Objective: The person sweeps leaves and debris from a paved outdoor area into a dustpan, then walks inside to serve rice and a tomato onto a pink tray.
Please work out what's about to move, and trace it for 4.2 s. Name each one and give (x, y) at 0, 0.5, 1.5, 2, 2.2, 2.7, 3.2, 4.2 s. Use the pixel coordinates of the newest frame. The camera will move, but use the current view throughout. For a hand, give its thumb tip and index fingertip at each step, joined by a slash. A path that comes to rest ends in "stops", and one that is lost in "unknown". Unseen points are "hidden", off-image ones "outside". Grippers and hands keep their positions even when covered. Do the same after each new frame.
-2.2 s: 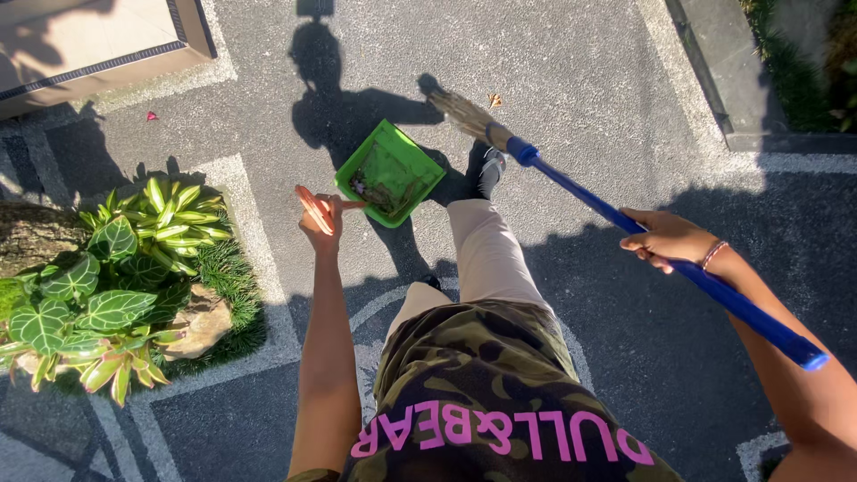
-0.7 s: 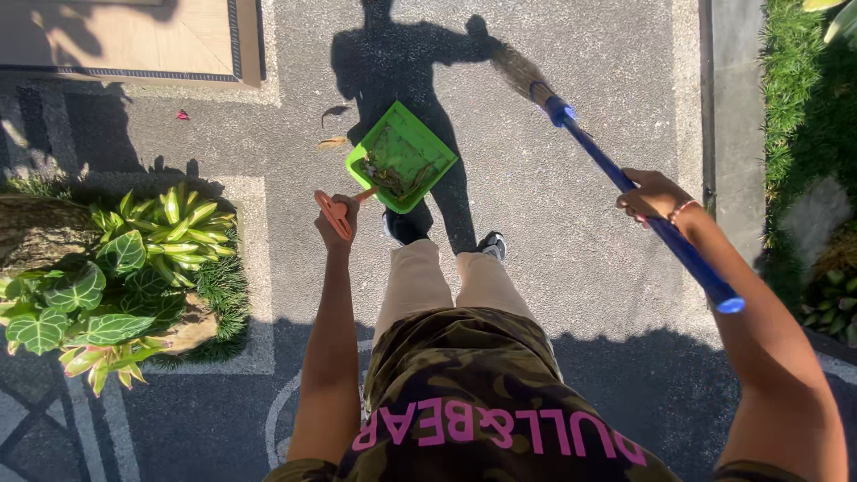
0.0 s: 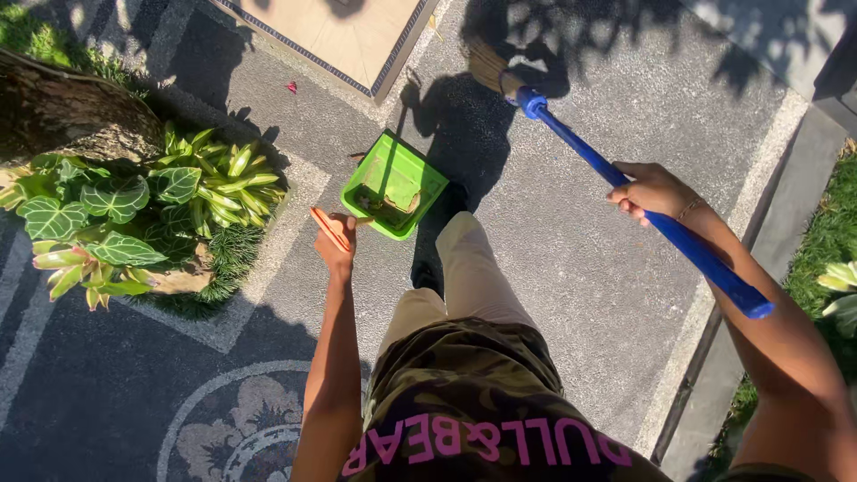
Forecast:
blue-handled broom: (589, 157) (486, 75) (345, 147) (375, 218) (377, 219) outside outside outside
green dustpan with orange handle: (394, 186) (366, 138) (275, 237) (270, 238) (272, 244) (151, 171) outside outside
small red petal: (291, 88) (291, 88) (291, 88) (247, 205) (224, 185) (127, 97) outside hidden
left hand: (354, 215)/(348, 221) (343, 180)/(340, 187) (274, 273)/(272, 280) (266, 254)/(257, 254) (253, 234)/(250, 243) (43, 125)/(26, 109) outside outside
right hand: (616, 198)/(605, 187) (512, 101)/(505, 77) (367, 154)/(356, 137) (394, 234)/(389, 219) (406, 239)/(394, 210) (379, 72)/outside outside outside

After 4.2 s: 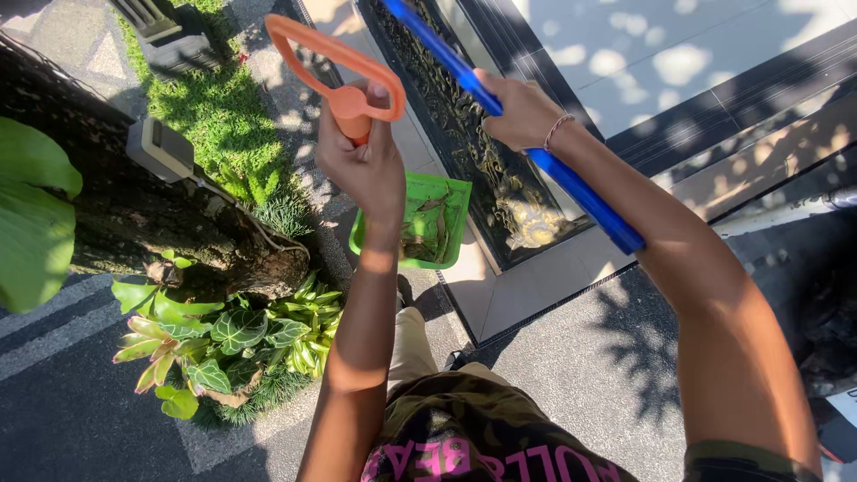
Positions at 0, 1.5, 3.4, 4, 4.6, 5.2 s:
blue-handled broom: (449, 60) outside outside outside outside outside
green dustpan with orange handle: (422, 221) outside outside outside outside outside
small red petal: hidden outside (202, 15) outside outside outside
left hand: (378, 87)/(373, 93) outside outside/(188, 14) outside outside outside
right hand: (492, 128)/(485, 82) outside outside outside outside outside

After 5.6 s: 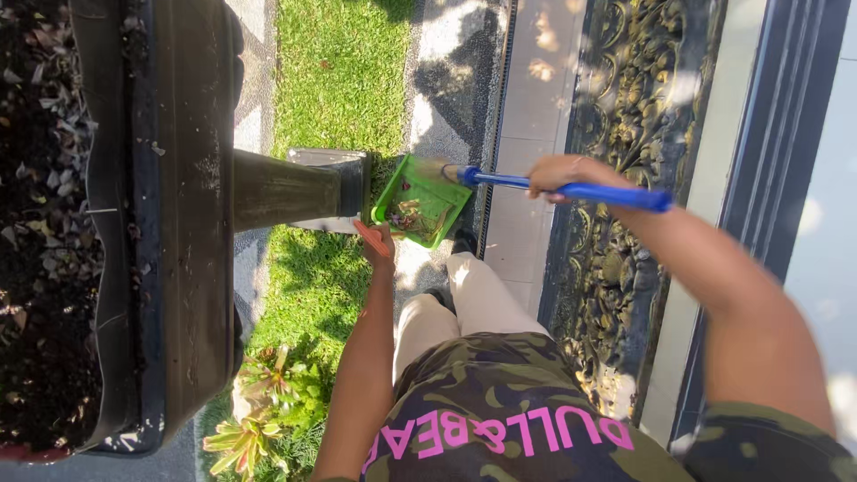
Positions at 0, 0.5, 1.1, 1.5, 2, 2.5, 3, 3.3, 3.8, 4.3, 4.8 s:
blue-handled broom: (516, 182) (499, 197) (470, 296) (454, 378) (468, 311) (541, 227) (536, 28) outside outside outside outside
green dustpan with orange handle: (422, 202) (411, 244) (383, 336) (382, 372) (393, 326) (412, 231) (440, 73) (443, 9) (419, 3) (408, 26) (431, 25)
small red petal: (404, 186) (386, 251) (353, 370) (358, 366) (364, 360) (399, 238) hidden hidden hidden hidden hidden
left hand: (387, 214)/(379, 226) (370, 288)/(366, 291) (323, 428)/(315, 430) (335, 430)/(329, 433) (345, 384)/(345, 391) (368, 248)/(368, 261) (391, 46)/(393, 68) outside outside outside outside
right hand: (533, 196)/(528, 191) (504, 231)/(513, 230) (489, 334)/(491, 321) (476, 399)/(476, 387) (475, 338)/(481, 331) (565, 268)/(563, 256) (537, 53)/(545, 54) outside outside outside outside

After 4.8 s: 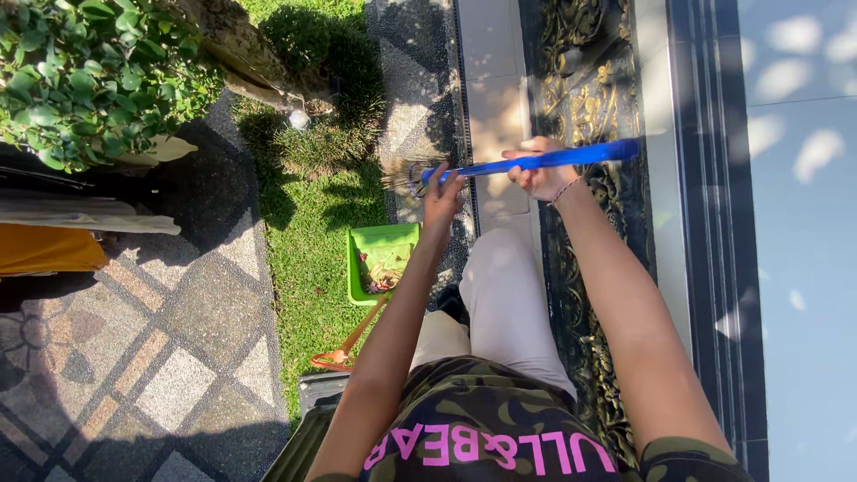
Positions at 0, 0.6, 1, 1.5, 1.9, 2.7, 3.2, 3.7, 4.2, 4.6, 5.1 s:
blue-handled broom: (489, 167) (539, 151) (545, 142) (545, 142) (545, 142) (545, 142) (545, 142) hidden hidden hidden hidden
left hand: (459, 180)/(446, 165) (580, 112)/(567, 104) outside outside outside outside outside outside outside outside outside
right hand: (528, 145)/(507, 152) (597, 149)/(579, 145) outside outside outside outside outside outside outside outside outside

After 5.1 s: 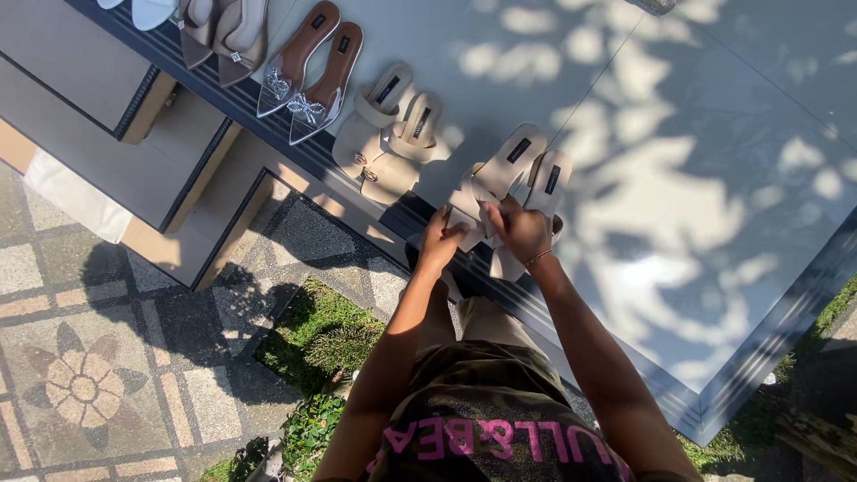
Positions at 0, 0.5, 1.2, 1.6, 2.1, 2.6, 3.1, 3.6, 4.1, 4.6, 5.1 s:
beige sandal with gold buckle: (372, 118) (372, 118) (379, 132) (390, 162) (396, 140) stops
beige sandal with gold buckle: (403, 147) (410, 144) (425, 156) (469, 171) (425, 164) stops
brown flat with clear bow: (296, 59) (296, 59) (296, 59) (296, 59) (296, 59) (310, 53) (271, 50) (301, 62) (313, 67) stops
brown flat with clear bow: (325, 83) (325, 83) (325, 83) (325, 83) (325, 83) (338, 82) (323, 85) (353, 92) (354, 100) stops
left hand: (467, 224)/(451, 206) (394, 180)/(372, 149) (397, 114)/(386, 112) (395, 135)/(377, 142) (412, 151)/(407, 133) (312, 92)/(308, 89) (293, 42)/(277, 63) (319, 77)/(308, 87) (354, 113)/(361, 90) (366, 154)/(397, 134) (275, 71)/(280, 56)
right hand: (488, 210)/(502, 214) (452, 186)/(464, 164) (466, 135)/(469, 166) (493, 139)/(494, 171) (423, 145)/(433, 138) (299, 120)/(313, 101) (325, 75)/(325, 84) (311, 116)/(328, 100) (328, 119)/(355, 90) (385, 150)/(386, 161) (325, 101)/(332, 109)

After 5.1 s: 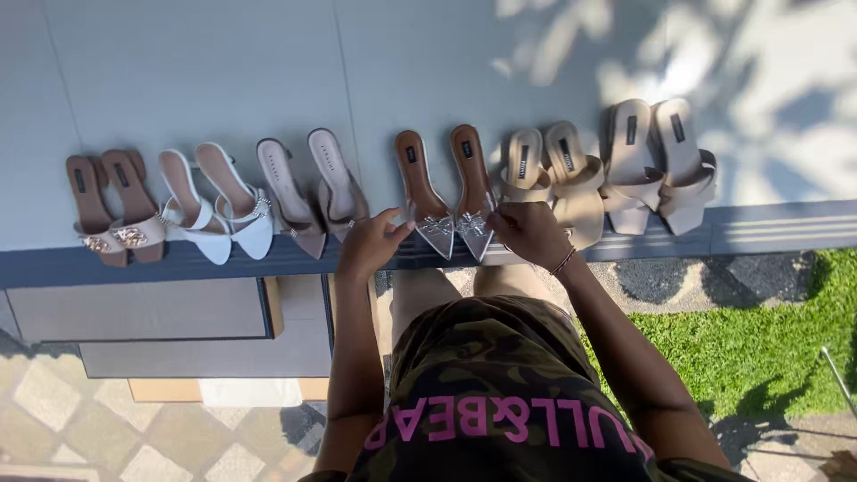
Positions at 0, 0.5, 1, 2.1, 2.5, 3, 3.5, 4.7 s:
taupe pointed kitten-heel mule: (291, 197) (302, 192) (255, 204) (329, 199) (298, 198) stops
taupe pointed kitten-heel mule: (337, 185) (352, 181) (354, 190) (379, 199) (362, 198) (349, 198) stops
white heeled sandal: (194, 208) (194, 208) (194, 208) (194, 208) (194, 208) (206, 207) (250, 267) (209, 206)
white heeled sandal: (237, 201) (237, 201) (237, 201) (237, 201) (237, 201) (247, 202) (261, 275) (241, 211)
left hand: (412, 224)/(396, 206) (337, 238)/(325, 231) (270, 220)/(280, 234) (334, 156)/(340, 169) (301, 186)/(275, 171) (252, 209)/(246, 212) (241, 261)/(249, 271) (243, 209)/(238, 212)
right hand: (484, 218)/(488, 218) (335, 233)/(347, 223) (352, 185)/(364, 212) (365, 158)/(390, 164) (349, 169)/(364, 147) (283, 225)/(281, 212) (268, 171)/(280, 179) (263, 241)/(251, 222)

